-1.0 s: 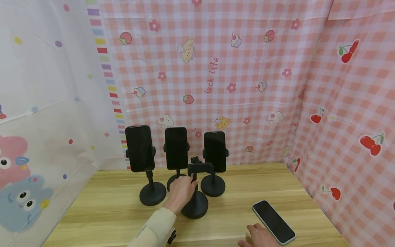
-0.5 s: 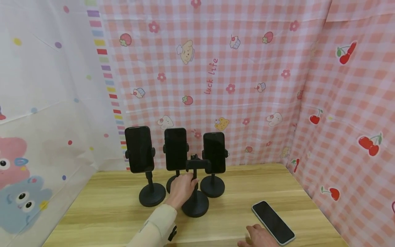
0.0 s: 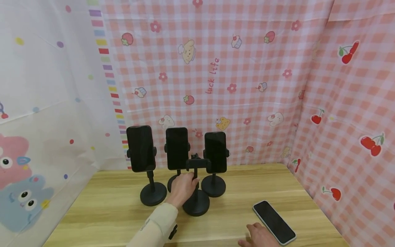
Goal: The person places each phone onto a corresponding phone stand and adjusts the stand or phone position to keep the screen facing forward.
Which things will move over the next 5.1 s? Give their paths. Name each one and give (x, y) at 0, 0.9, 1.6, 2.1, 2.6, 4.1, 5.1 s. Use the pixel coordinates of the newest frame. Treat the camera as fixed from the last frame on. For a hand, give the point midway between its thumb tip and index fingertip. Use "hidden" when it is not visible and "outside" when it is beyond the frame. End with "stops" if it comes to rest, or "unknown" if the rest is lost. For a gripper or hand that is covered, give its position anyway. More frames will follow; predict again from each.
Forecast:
left hand: (196, 178) (194, 181) (195, 163) (201, 162) (198, 159) (197, 155) (200, 153)
right hand: (240, 231) (238, 222) (235, 214) (228, 210) (224, 210) (223, 209) (234, 211)

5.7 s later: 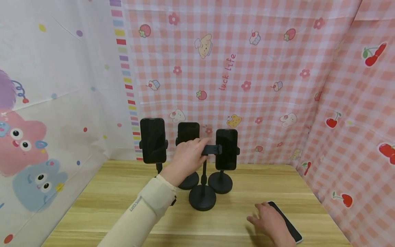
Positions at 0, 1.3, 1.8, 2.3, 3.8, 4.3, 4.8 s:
phone with white case: (286, 222) (272, 216) (276, 220) (278, 221) (277, 222) (275, 223) (273, 222)
left hand: (208, 148) (192, 159) (188, 171) (187, 174) (185, 177) (186, 176) (196, 155)
right hand: (248, 208) (262, 212) (271, 219) (276, 225) (276, 229) (273, 228) (271, 228)

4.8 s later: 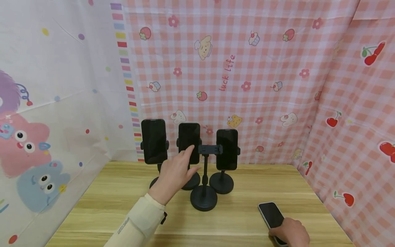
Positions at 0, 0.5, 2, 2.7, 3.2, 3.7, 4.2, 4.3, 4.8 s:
phone with white case: (275, 222) (274, 221) (265, 191) (260, 175) (252, 167) (240, 159) (226, 155) (223, 155) (217, 155)
left hand: (197, 155) (205, 150) (207, 151) (206, 150) (204, 151) (205, 151) (204, 151) (204, 152) (205, 155)
right hand: (273, 228) (272, 227) (263, 201) (254, 183) (248, 174) (237, 166) (224, 163) (222, 162) (216, 162)

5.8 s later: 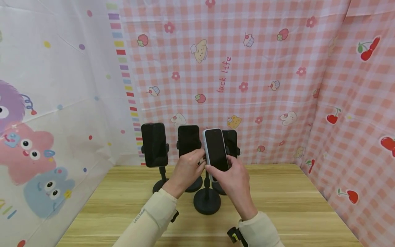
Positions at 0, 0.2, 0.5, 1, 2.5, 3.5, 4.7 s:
phone with white case: (217, 154) (218, 154) (217, 154) (216, 154) (216, 154) (207, 156) hidden
left hand: (206, 156) (207, 156) (205, 157) (204, 157) (207, 159) (198, 157) unknown
right hand: (215, 159) (216, 159) (217, 160) (216, 160) (221, 150) (214, 152) unknown

